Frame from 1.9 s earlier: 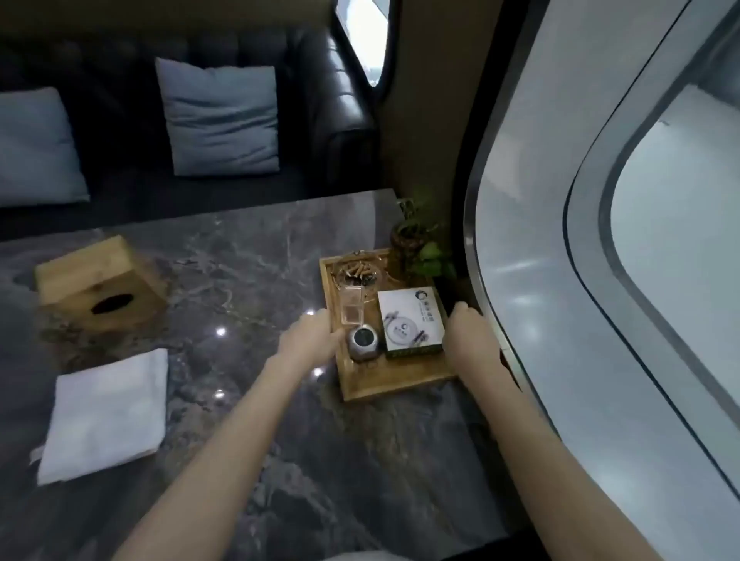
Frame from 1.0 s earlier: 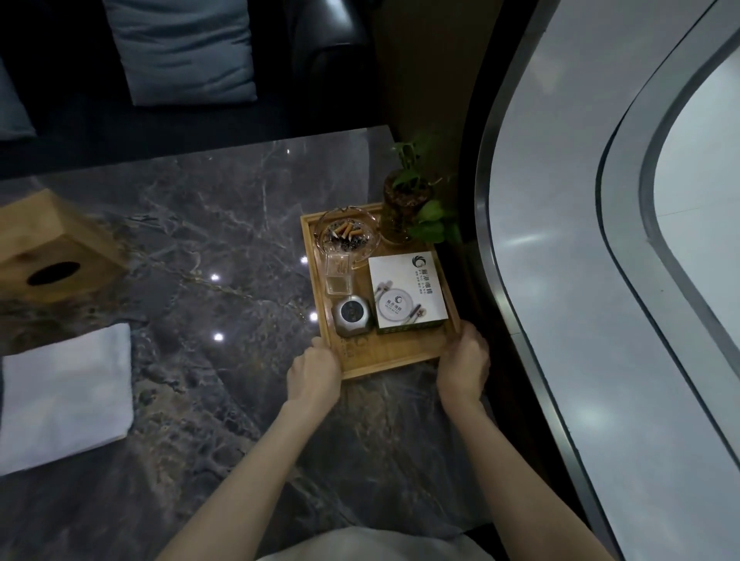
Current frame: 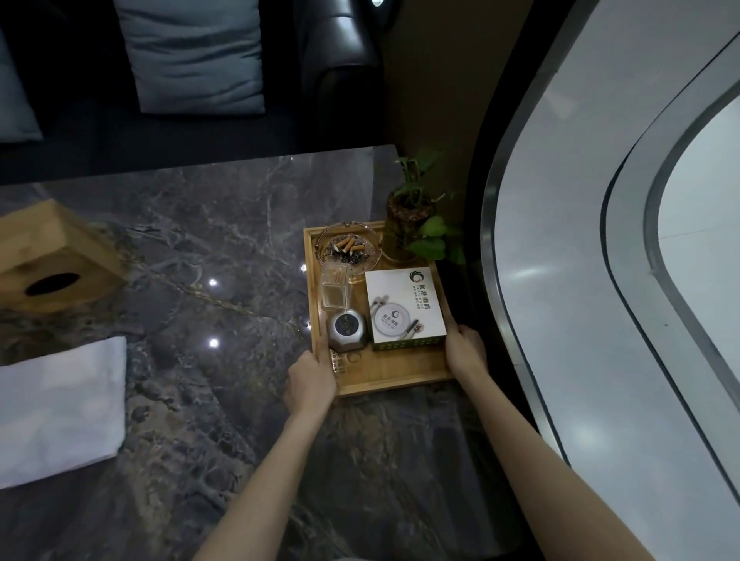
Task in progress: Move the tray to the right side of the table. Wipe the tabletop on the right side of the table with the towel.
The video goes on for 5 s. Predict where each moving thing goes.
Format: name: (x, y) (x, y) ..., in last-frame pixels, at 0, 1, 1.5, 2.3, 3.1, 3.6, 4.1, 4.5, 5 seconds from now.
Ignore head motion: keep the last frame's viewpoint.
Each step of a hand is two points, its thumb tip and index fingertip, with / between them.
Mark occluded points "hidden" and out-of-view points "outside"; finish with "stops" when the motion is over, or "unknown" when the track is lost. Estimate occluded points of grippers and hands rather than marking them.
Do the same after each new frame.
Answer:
wooden tray with plant and table items: (378, 305) (295, 298) (217, 326) (213, 347) stops
white towel: (59, 409) (59, 409) (59, 409) (59, 409) (59, 409) (59, 409) (59, 409) (56, 411) (33, 420)
left hand: (320, 330)/(329, 363) (214, 337)/(235, 365) (124, 371)/(155, 393) (127, 390)/(144, 419) (143, 400)/(145, 421) (62, 393)/(68, 427) (5, 442)/outside (20, 460)/outside outside/(12, 436)
right hand: (451, 315)/(440, 330) (374, 309)/(367, 332) (298, 334)/(295, 367) (287, 361)/(286, 392) (282, 371)/(305, 382) (185, 333)/(203, 351) (45, 351)/(59, 339) (81, 383)/(92, 340) (39, 387)/(57, 364)

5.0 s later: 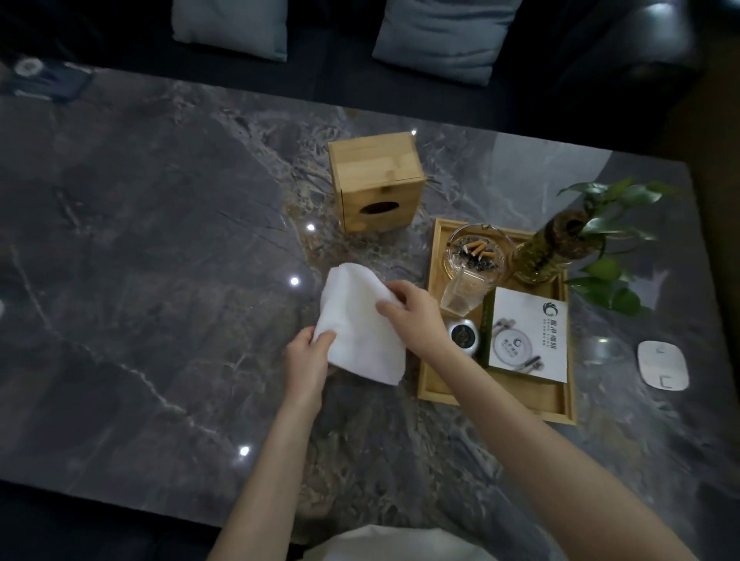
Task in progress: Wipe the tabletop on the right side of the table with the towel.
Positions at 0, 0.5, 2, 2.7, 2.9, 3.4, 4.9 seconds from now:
white towel: (360, 323) (489, 340) outside (668, 280) (662, 279) (676, 244) (669, 263)
left hand: (333, 331)/(337, 329) (463, 316)/(476, 318) (627, 315)/(601, 282) (615, 326)/(576, 301) (607, 327)/(573, 299) (610, 323)/(577, 294) (628, 322)/(579, 288)
right hand: (378, 298)/(380, 282) (522, 325)/(514, 312) outside (638, 281)/(635, 254) (615, 288)/(629, 256) (638, 247)/(657, 219) (638, 275)/(626, 254)

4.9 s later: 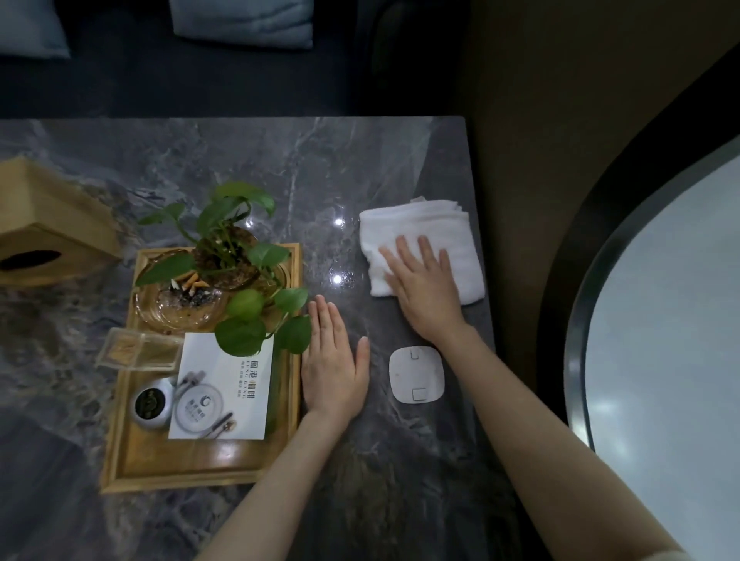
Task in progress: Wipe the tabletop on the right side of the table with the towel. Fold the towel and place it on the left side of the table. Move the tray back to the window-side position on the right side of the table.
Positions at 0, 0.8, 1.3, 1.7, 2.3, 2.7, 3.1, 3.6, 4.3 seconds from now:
white towel: (421, 250) (437, 326) (284, 441) (61, 460) outside (40, 391) (35, 401) stops
left hand: (364, 336)/(326, 300) (391, 369)/(373, 322) (218, 470)/(243, 460) outside outside outside outside (3, 514)/outside (122, 447)/(116, 427)
right hand: (389, 271)/(386, 245) (465, 306)/(434, 302) (325, 410)/(265, 406) (106, 413)/(79, 403) outside (29, 432)/(53, 390) (46, 461)/(59, 434) (29, 515)/(44, 457) (286, 450)/(311, 427)

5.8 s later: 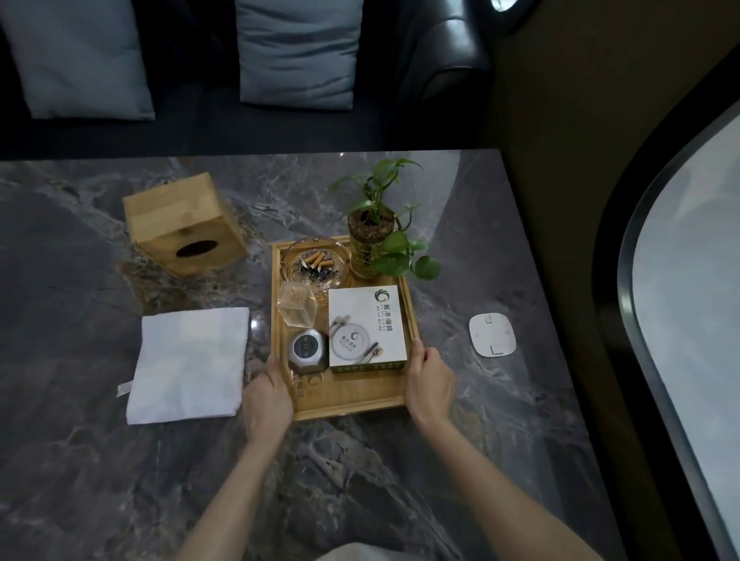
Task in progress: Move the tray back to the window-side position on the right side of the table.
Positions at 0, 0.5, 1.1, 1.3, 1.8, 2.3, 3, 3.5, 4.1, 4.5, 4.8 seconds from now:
wooden tray with plant and table items: (345, 325) (433, 300) (483, 313) (482, 316) (482, 317) (481, 321) (491, 322) (496, 303) (497, 289) stops
left hand: (268, 353)/(279, 373) (362, 324)/(374, 351) (420, 331)/(426, 356) (421, 333)/(432, 362) (432, 340)/(418, 363) (430, 354)/(410, 368) (460, 411)/(417, 364) (453, 378)/(428, 343) (459, 360)/(431, 323) stops
right hand: (419, 337)/(412, 362) (518, 322)/(506, 341) (567, 338)/(554, 356) (564, 339)/(550, 354) (560, 354)/(555, 367) (565, 374)/(566, 359) (527, 424)/(546, 386) (540, 402)/(552, 364) (537, 383)/(556, 345) stops

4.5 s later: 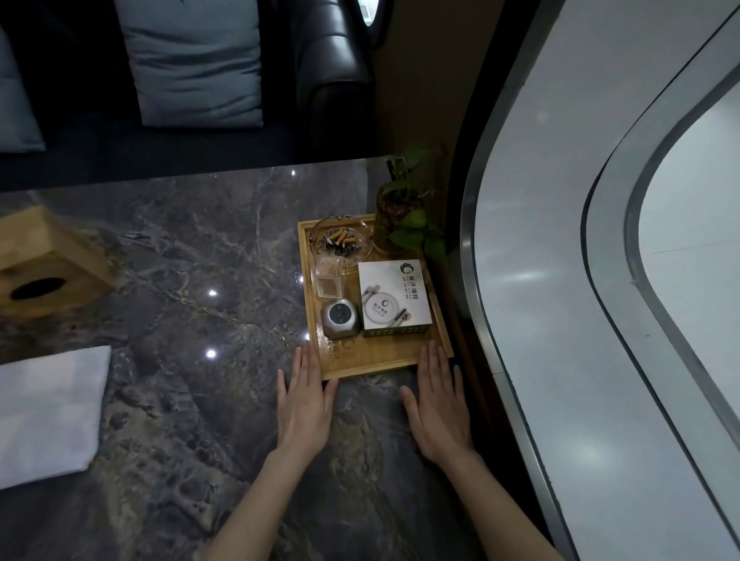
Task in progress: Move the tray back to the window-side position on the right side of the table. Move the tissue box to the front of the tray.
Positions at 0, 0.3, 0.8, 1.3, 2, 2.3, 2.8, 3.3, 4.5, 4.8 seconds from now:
wooden tissue box: (46, 263) (46, 263) (46, 263) (46, 263) (46, 263) (46, 263) (46, 263) (48, 266) (107, 263) (224, 300)
left hand: (333, 371)/(306, 337) (333, 370)/(305, 338) (335, 373)/(306, 339) (337, 373)/(308, 340) (332, 365)/(324, 336) (273, 351)/(274, 373) outside/(16, 303) outside outside/(27, 292) (112, 337)/(157, 335)
right hand: (407, 384)/(427, 342) (409, 382)/(428, 341) (410, 383)/(429, 343) (409, 385)/(434, 345) (398, 372)/(416, 353) (343, 359)/(352, 365) (140, 275)/(159, 266) (20, 223)/(55, 219) (83, 239)/(87, 262) (216, 294)/(226, 304)

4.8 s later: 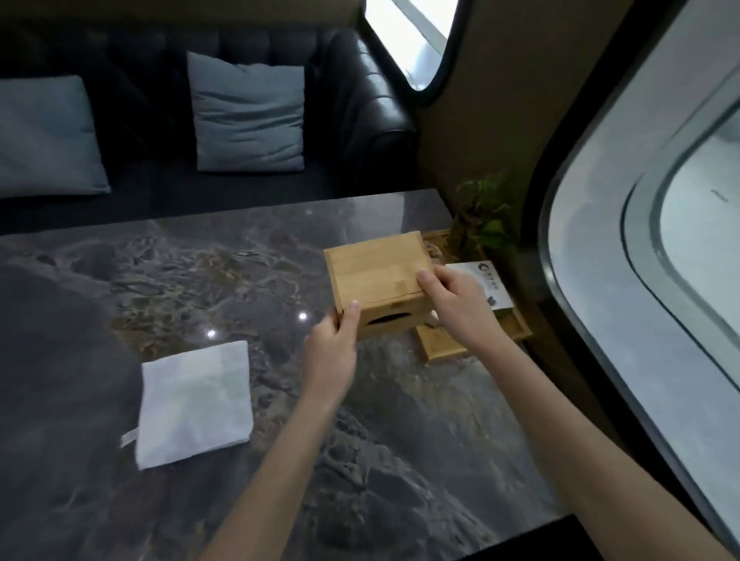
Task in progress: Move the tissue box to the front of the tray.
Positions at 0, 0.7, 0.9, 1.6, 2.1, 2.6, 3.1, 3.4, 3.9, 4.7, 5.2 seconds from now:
wooden tissue box: (380, 285) (508, 379) (518, 390) (510, 388) (506, 386) (508, 392) (505, 407) (499, 407) (497, 413) (502, 408) (497, 397)
left hand: (354, 295)/(363, 301) (487, 375)/(484, 369) (500, 377)/(494, 374) (489, 368)/(485, 367) (490, 378)/(471, 360) (501, 365)/(482, 354) (514, 358)/(486, 352) (505, 363)/(496, 364) (503, 364)/(488, 363) (487, 419)/(464, 407) (480, 394)/(470, 388)
right hand: (418, 265)/(408, 278) (567, 394)/(554, 375) (575, 414)/(566, 394) (576, 418)/(555, 403) (570, 397)/(572, 375) (575, 391)/(575, 370) (579, 381)/(567, 373) (572, 381)/(556, 372) (562, 383)/(537, 389) (545, 456)/(559, 407) (529, 446)/(548, 399)

